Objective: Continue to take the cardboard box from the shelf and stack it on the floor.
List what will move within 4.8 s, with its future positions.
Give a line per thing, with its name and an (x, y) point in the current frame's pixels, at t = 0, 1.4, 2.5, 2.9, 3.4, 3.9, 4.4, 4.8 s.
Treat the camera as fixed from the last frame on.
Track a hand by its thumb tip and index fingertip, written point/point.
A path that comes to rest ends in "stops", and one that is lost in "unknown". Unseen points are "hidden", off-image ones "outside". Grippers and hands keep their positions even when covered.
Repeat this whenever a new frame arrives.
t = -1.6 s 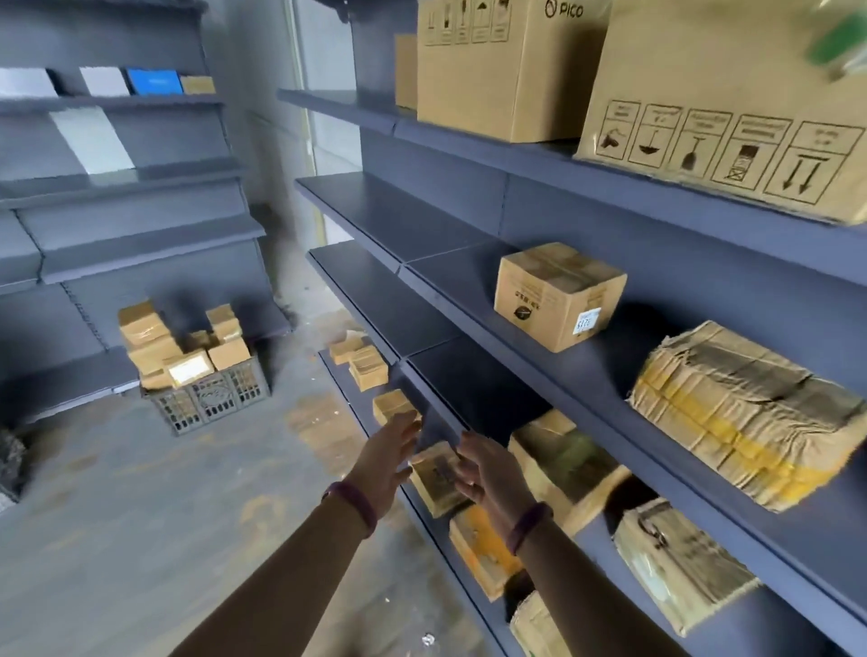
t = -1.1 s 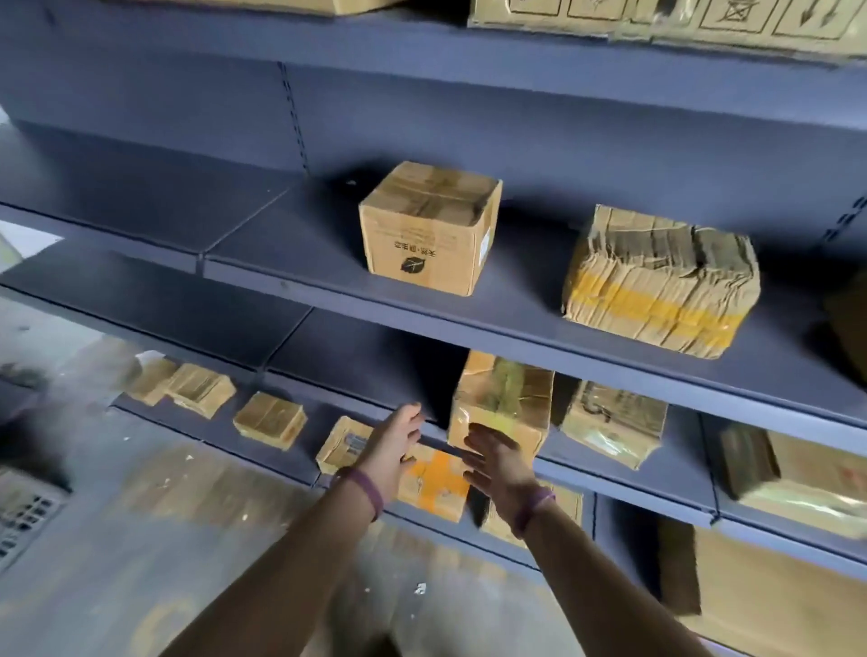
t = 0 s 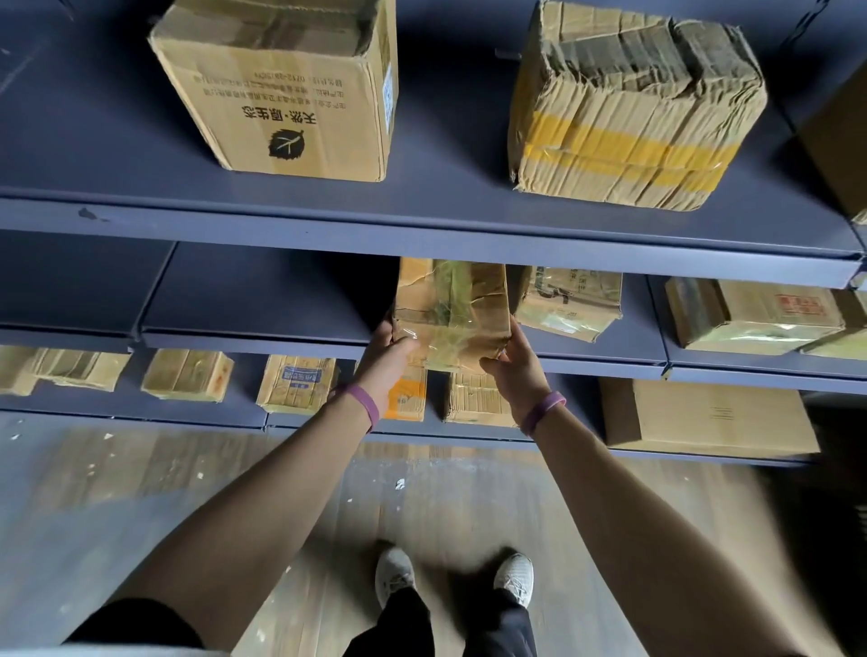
long cardboard box with yellow-green tape and white label: (452, 313) (397, 462) (434, 465) (429, 492) (415, 461) (337, 511) (282, 526) (312, 529)
left hand: (422, 340)/(414, 331) (314, 507)/(310, 473) (268, 590)/(313, 547) (242, 633)/(302, 582) (145, 649)/(199, 579) outside/(278, 582) outside/(223, 623) outside/(222, 616)
right hand: (487, 370)/(484, 323) (496, 466)/(489, 413) (471, 557)/(449, 549) (462, 652)/(424, 586) (596, 509)/(574, 438) (518, 542)/(544, 481) (564, 498)/(477, 456) (540, 566)/(477, 492)

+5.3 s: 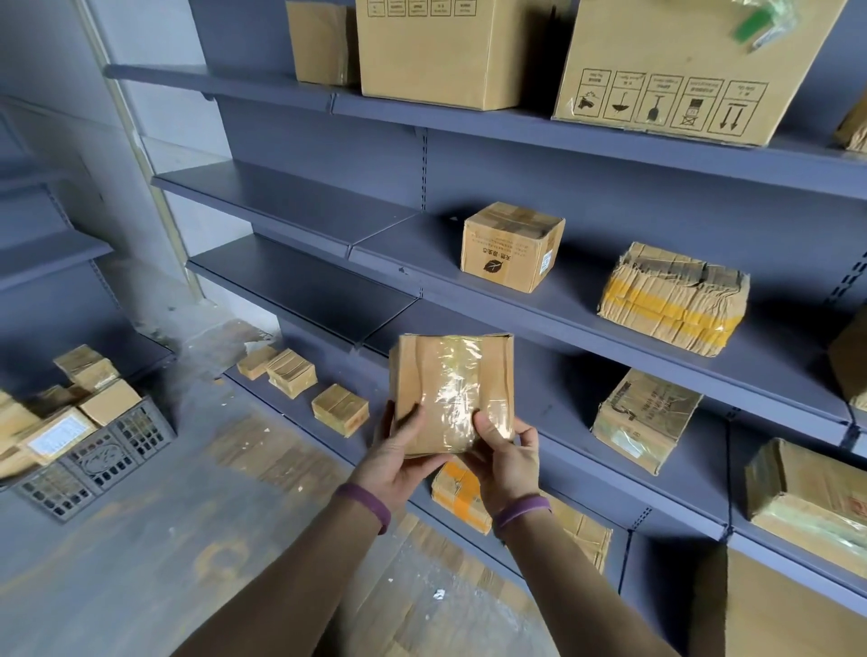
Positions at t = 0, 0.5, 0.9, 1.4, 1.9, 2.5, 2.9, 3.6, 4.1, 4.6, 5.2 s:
long cardboard box with yellow-green tape and white label: (452, 393) (453, 381) (467, 413) (490, 401) (464, 411) (451, 410) (455, 412) (458, 411) (463, 410) (473, 412) (470, 399)
left hand: (426, 407)/(421, 401) (374, 393)/(398, 412) (370, 407)/(397, 419) (379, 389)/(394, 393) (365, 359)/(385, 389) (349, 368)/(373, 388) (352, 402)/(370, 405) (356, 340)/(369, 368) (366, 405)/(365, 385) (372, 338)/(372, 381) (380, 392)/(378, 373)
right hand: (470, 421)/(494, 422) (524, 420)/(518, 437) (544, 430)/(522, 427) (537, 429)/(575, 446) (562, 433)/(568, 443) (579, 373)/(562, 389) (543, 409)/(548, 399) (544, 462)/(560, 406) (556, 396)/(553, 401) (544, 448)/(577, 417) (578, 401)/(567, 390)

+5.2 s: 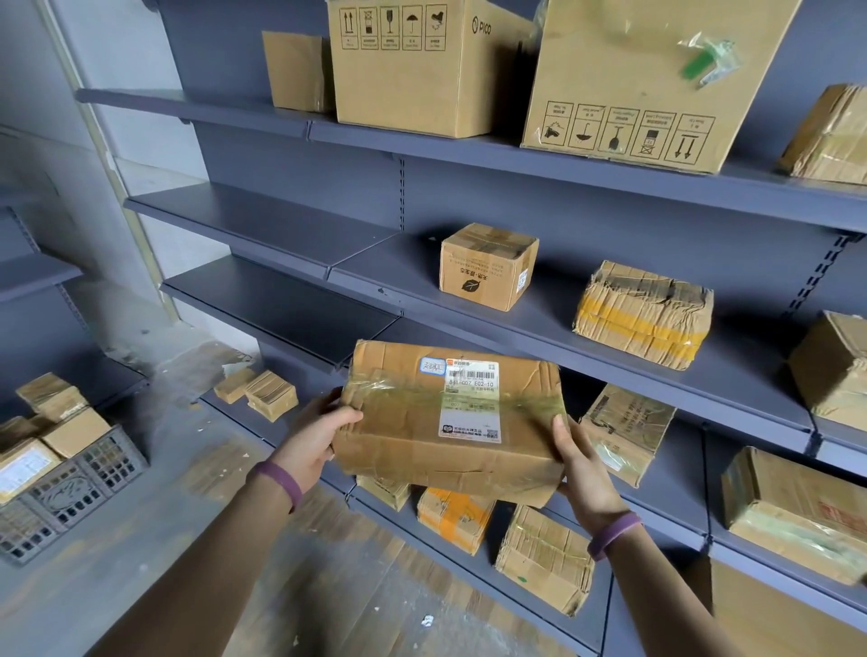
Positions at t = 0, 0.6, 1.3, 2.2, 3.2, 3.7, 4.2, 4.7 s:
long cardboard box with yellow-green tape and white label: (450, 420) (451, 418) (590, 449) outside hidden hidden hidden hidden
left hand: (359, 416)/(358, 396) (354, 440)/(355, 405) (516, 394)/(508, 404) outside outside unknown
right hand: (554, 420)/(545, 408) (535, 446)/(543, 426) (683, 533)/(705, 523) outside unknown

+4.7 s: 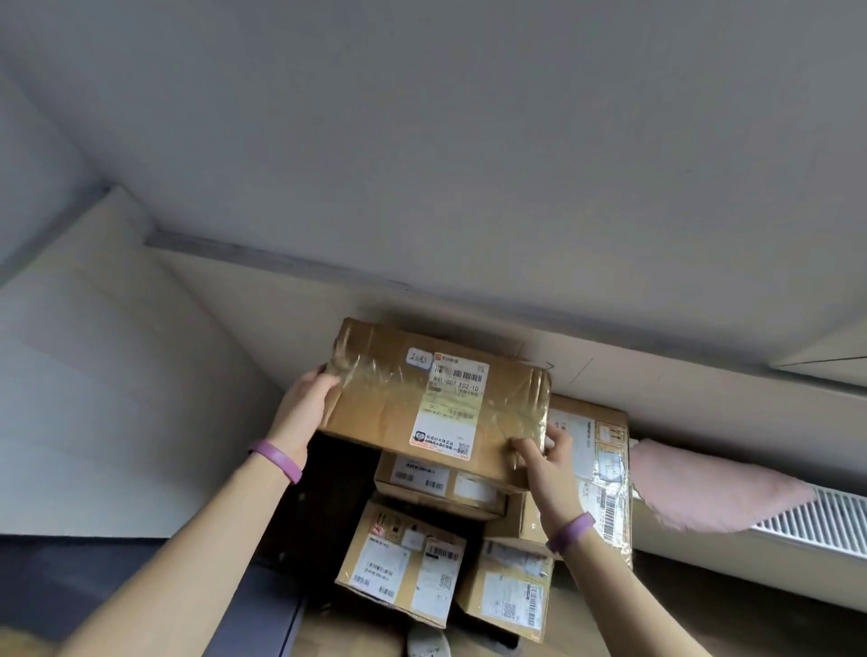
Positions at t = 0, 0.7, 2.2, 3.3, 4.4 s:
long cardboard box with yellow-green tape and white label: (436, 401) (412, 484) (380, 594) (403, 541) (379, 621)
left hand: (336, 373)/(344, 374) (299, 459)/(318, 469) (278, 565)/(284, 543) (340, 506)/(332, 495) outside/(152, 646)
right hand: (510, 440)/(529, 426) (497, 515)/(516, 496) (455, 655)/(465, 624) (455, 546)/(464, 520) (298, 574)/(302, 541)

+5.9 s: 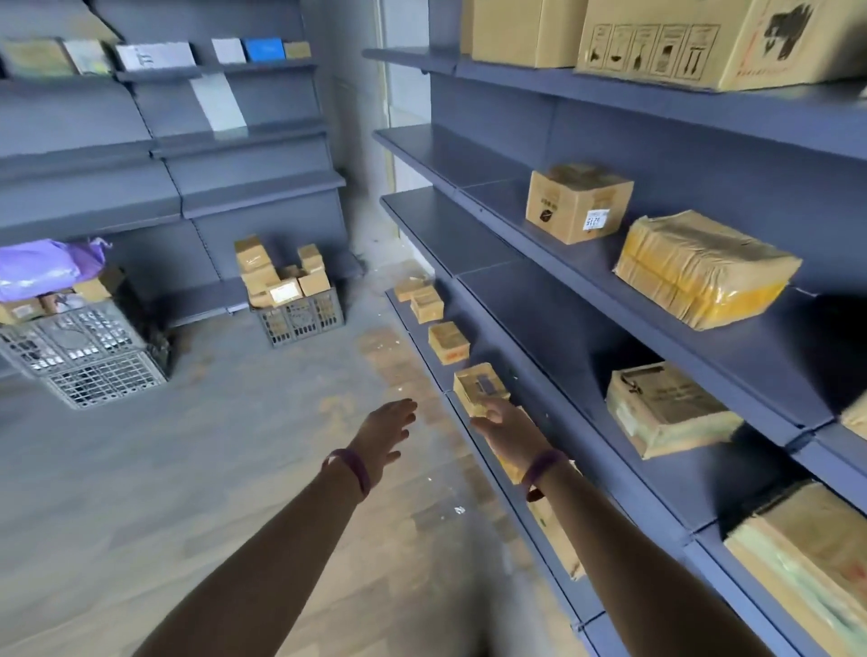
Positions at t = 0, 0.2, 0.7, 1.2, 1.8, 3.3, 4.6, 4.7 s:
small worn cardboard box with clear tape and black print: (669, 409) (669, 409) (669, 409) (669, 409) (622, 397) (569, 386) (558, 383) (558, 381)
left hand: (409, 405)/(416, 405) (467, 365)/(472, 372) (568, 358)/(572, 363) (598, 387)/(611, 364) (591, 382)/(598, 377) (521, 336)/(532, 353) (515, 352)/(530, 370) (515, 344)/(532, 367)
right hand: (467, 419)/(475, 403) (519, 392)/(520, 388) (626, 422)/(644, 425) (635, 444)/(674, 451) (626, 432)/(632, 413) (615, 431)/(615, 428) (616, 421)/(600, 418) (599, 415)/(592, 418)

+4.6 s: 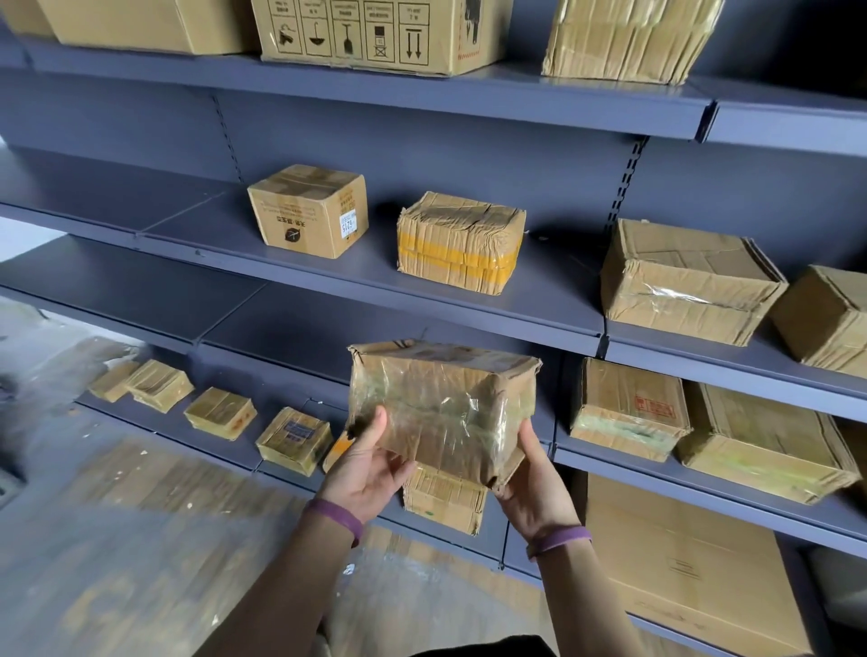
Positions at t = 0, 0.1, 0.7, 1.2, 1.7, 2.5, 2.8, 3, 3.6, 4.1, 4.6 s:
small worn cardboard box with clear tape and black print: (443, 410) (443, 409) (459, 398) (443, 412) (453, 401) (439, 413) (431, 407) (430, 410) (415, 402) (438, 417) (432, 426)
left hand: (389, 409)/(407, 414) (382, 400)/(403, 409) (433, 425)/(428, 406) (392, 424)/(403, 425) (395, 406)/(409, 403) (377, 424)/(390, 414) (358, 405)/(381, 407) (362, 405)/(379, 405) (367, 417)/(350, 412) (368, 387)/(369, 419) (373, 409)/(377, 422)
right hand: (518, 415)/(489, 416) (509, 422)/(485, 421) (472, 433)/(495, 428) (512, 420)/(482, 423) (472, 439)/(468, 431) (517, 415)/(492, 420) (503, 426)/(482, 414) (476, 445)/(478, 429) (486, 424)/(493, 401) (483, 416)/(493, 405) (466, 444)/(489, 411)

